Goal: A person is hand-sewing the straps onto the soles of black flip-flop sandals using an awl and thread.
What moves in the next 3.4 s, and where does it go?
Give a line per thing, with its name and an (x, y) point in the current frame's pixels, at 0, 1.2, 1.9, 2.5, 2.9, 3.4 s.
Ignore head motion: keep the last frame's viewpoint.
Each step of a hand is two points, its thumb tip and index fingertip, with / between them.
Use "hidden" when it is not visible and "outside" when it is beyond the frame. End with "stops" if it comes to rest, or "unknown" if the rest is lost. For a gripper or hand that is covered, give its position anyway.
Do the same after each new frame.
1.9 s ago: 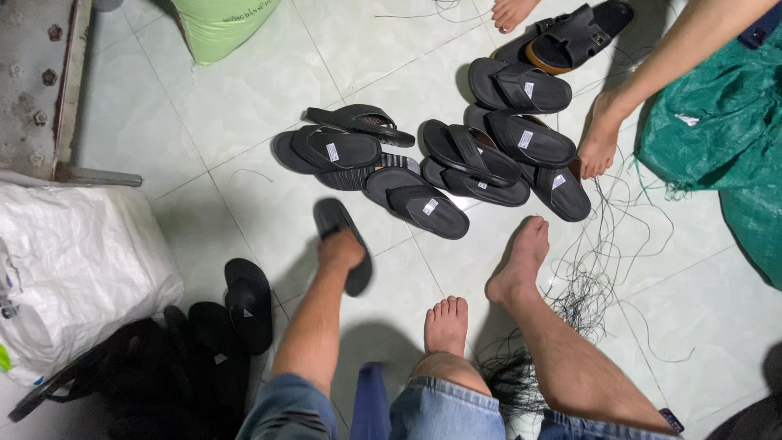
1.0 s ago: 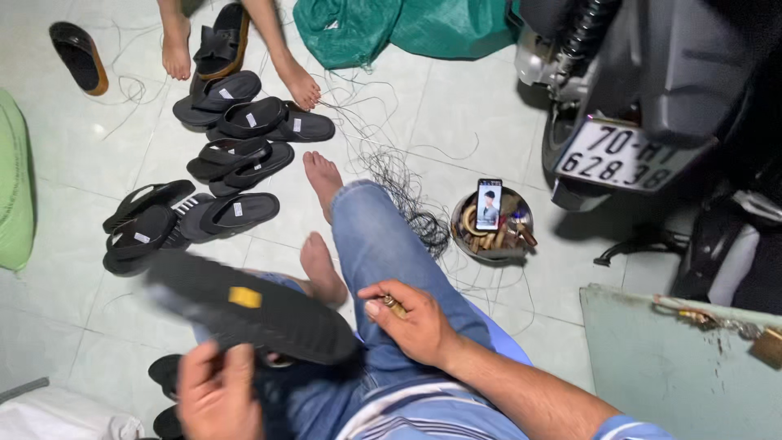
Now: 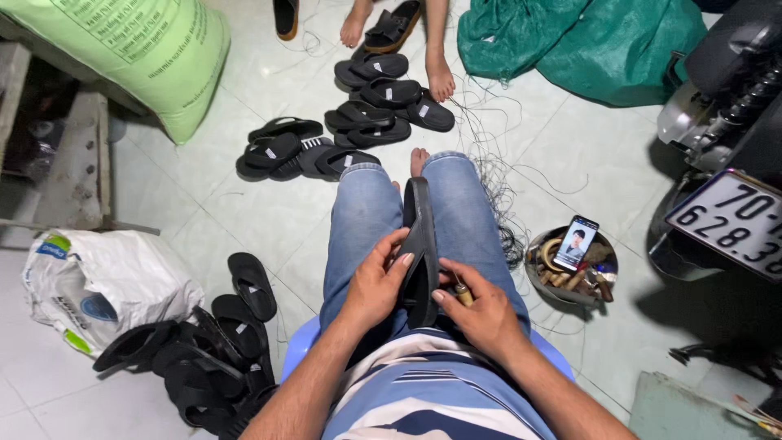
black flip-flop sandal: (419, 251) (410, 245) (413, 240) stops
wooden-handled awl: (462, 292) (461, 259) (449, 270) (452, 274) (455, 274) hidden
left hand: (407, 265)/(408, 239) (421, 307)/(419, 297) (432, 297)/(426, 286) (434, 298)/(429, 288) (439, 295)/(432, 286) (438, 292)/(442, 285)
right hand: (439, 303)/(441, 267) (463, 263)/(445, 256) (468, 277)/(440, 273) (472, 281)/(442, 277) (477, 283)/(446, 275) (480, 291)/(455, 281)

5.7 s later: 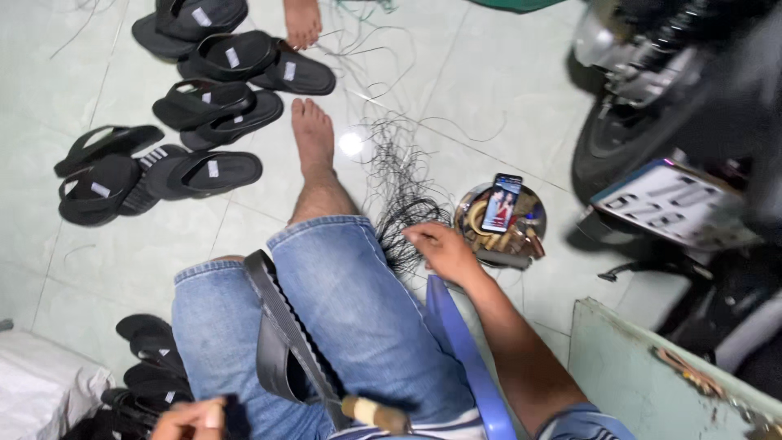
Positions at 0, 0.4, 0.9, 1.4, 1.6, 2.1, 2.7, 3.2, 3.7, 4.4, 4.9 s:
black flip-flop sandal: (291, 342) (291, 342) (291, 342) (291, 342) (291, 342) (291, 342) (291, 342) (291, 342) (288, 365) (275, 389) (275, 389)
wooden-handled awl: (370, 413) (370, 413) (370, 413) (370, 413) (370, 413) (370, 413) (370, 413) (370, 413) (336, 422) outside outside
length of black thread: hidden outside outside (285, 437) (292, 419) outside outside outside (297, 437) outside outside
left hand: (214, 412)/(219, 403) outside unknown
right hand: (410, 240)/(401, 239) outside outside (366, 373)/(353, 358) (360, 377)/(353, 363) outside outside outside outside/(330, 424) (465, 383)/(432, 345) outside

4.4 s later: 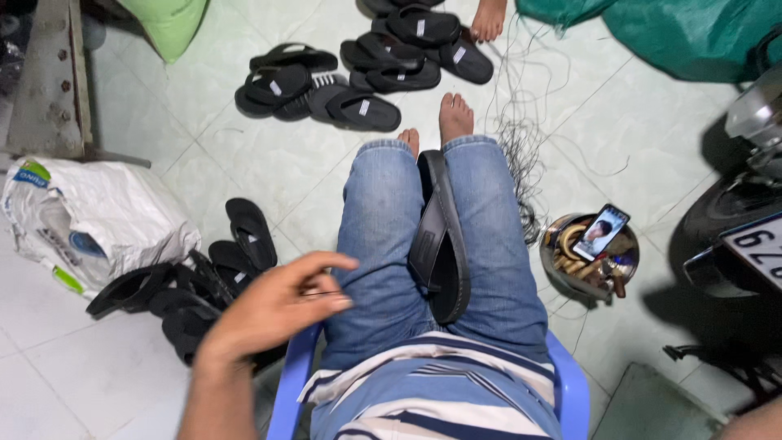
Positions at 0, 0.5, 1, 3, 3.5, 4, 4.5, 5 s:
wooden-handled awl: (508, 284) (544, 282) (575, 280) hidden hidden hidden (396, 305) (404, 290)
length of black thread: (391, 288) (478, 281) (505, 279) (332, 186) (313, 204) (280, 195) (357, 270) (373, 266)
left hand: (341, 311)/(355, 274) (435, 267)/(454, 241) (453, 282)/(460, 281) (232, 197)/(255, 216) (196, 209)/(215, 225) (208, 213)/(229, 220) (297, 213)/(326, 224) (312, 213)/(338, 223)
right hand: (612, 285)/(587, 250) (547, 295)/(508, 259) (566, 301)/(529, 253) unknown

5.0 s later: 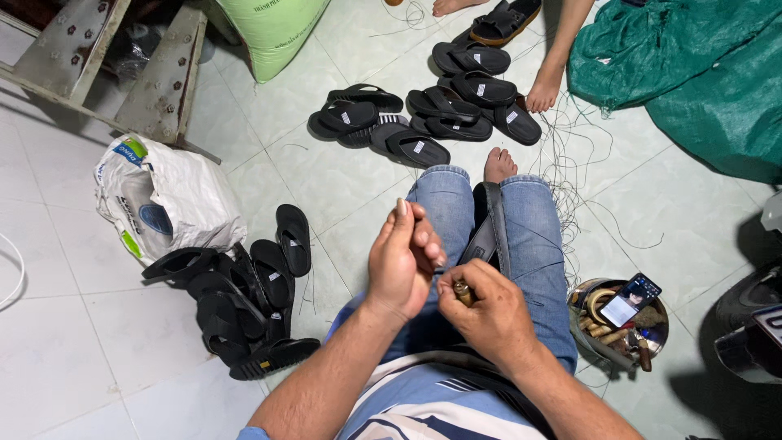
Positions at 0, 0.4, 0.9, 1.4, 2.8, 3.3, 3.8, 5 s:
black flip-flop sandal: (486, 235) (486, 235) (486, 235) (486, 235) (492, 236) (507, 255) (507, 255) (493, 259)
wooden-handled awl: (462, 291) (536, 272) (492, 292) (488, 305) hidden hidden hidden hidden
length of black thread: (440, 263) (465, 241) (449, 250) (450, 272) (618, 353) (677, 377) hidden (477, 309)
left hand: (400, 207)/(418, 220) (407, 207)/(423, 223) (427, 207)/(443, 229) (432, 210)/(444, 231) (537, 345)/(556, 287) (517, 327)/(525, 340) unknown
right hand: (447, 295)/(446, 293) (508, 263)/(503, 263) (459, 297)/(457, 288) (451, 308)/(447, 305) unknown

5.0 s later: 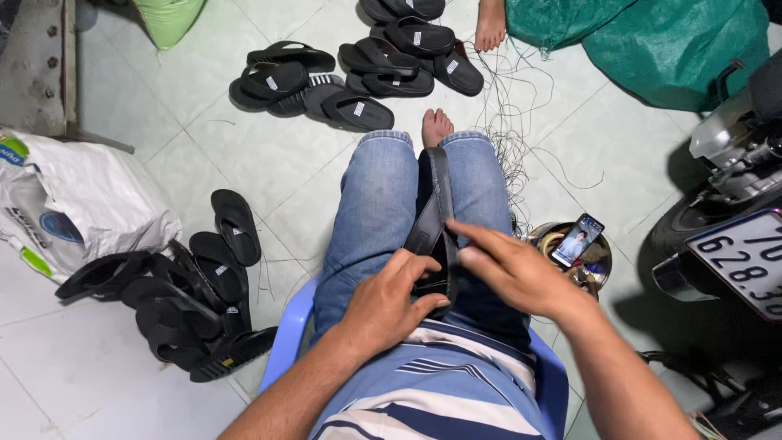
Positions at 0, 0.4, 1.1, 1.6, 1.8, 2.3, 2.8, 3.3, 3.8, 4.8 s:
length of black thread: (423, 284) hidden hidden hidden hidden (451, 286) (439, 288) (428, 291) (443, 293) (445, 282)
left hand: (444, 309)/(441, 272) (449, 297)/(448, 283) (453, 292)/(456, 287) (456, 293)/(460, 288) (456, 293)/(459, 286) (440, 304)/(446, 301) (442, 300)/(462, 271) (436, 302)/(436, 281) (451, 301)/(446, 292) (442, 290)/(458, 273)
right hand: (465, 261)/(449, 231) (487, 294)/(465, 281) (497, 296)/(473, 286) (483, 290)/(469, 284) (478, 292)/(465, 283) (480, 293)/(467, 286) (491, 303)/(476, 289) (487, 297)/(463, 283) (490, 303)/(467, 280) (480, 304)/(466, 290)

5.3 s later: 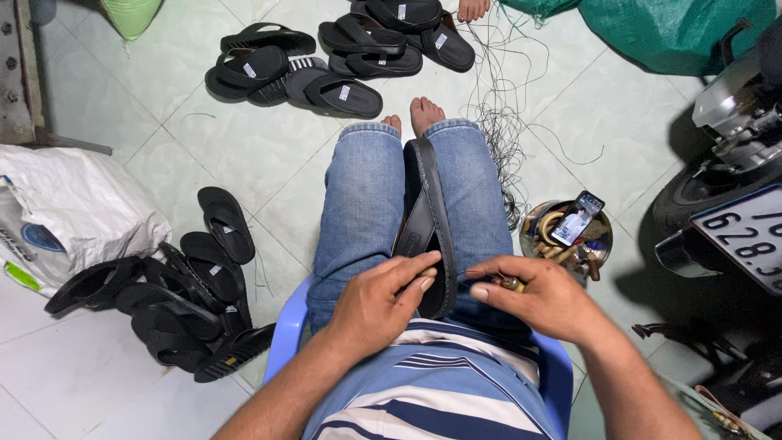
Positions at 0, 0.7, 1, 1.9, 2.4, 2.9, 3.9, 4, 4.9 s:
wooden-handled awl: (506, 282) hidden hidden (493, 272) (483, 273) (472, 275) hidden hidden (518, 274)
length of black thread: (440, 279) (431, 284) (466, 269) (442, 271) (408, 257) hidden hidden (442, 273) (469, 267)
left hand: (431, 289)/(441, 261) (433, 297)/(432, 281) (417, 297)/(423, 307) (432, 287)/(440, 271) (298, 245)/(305, 248) (437, 297)/(436, 275) (449, 292)/(451, 289) (436, 303)/(439, 301) (438, 277)/(453, 258)
right hand: (478, 298)/(471, 280) (443, 299)/(438, 293) (772, 186)/outside (460, 281)/(460, 279) (520, 272)/(488, 248) (490, 285)/(456, 277) (477, 288)/(465, 279) (481, 291)/(464, 278) (529, 292)/(504, 265)

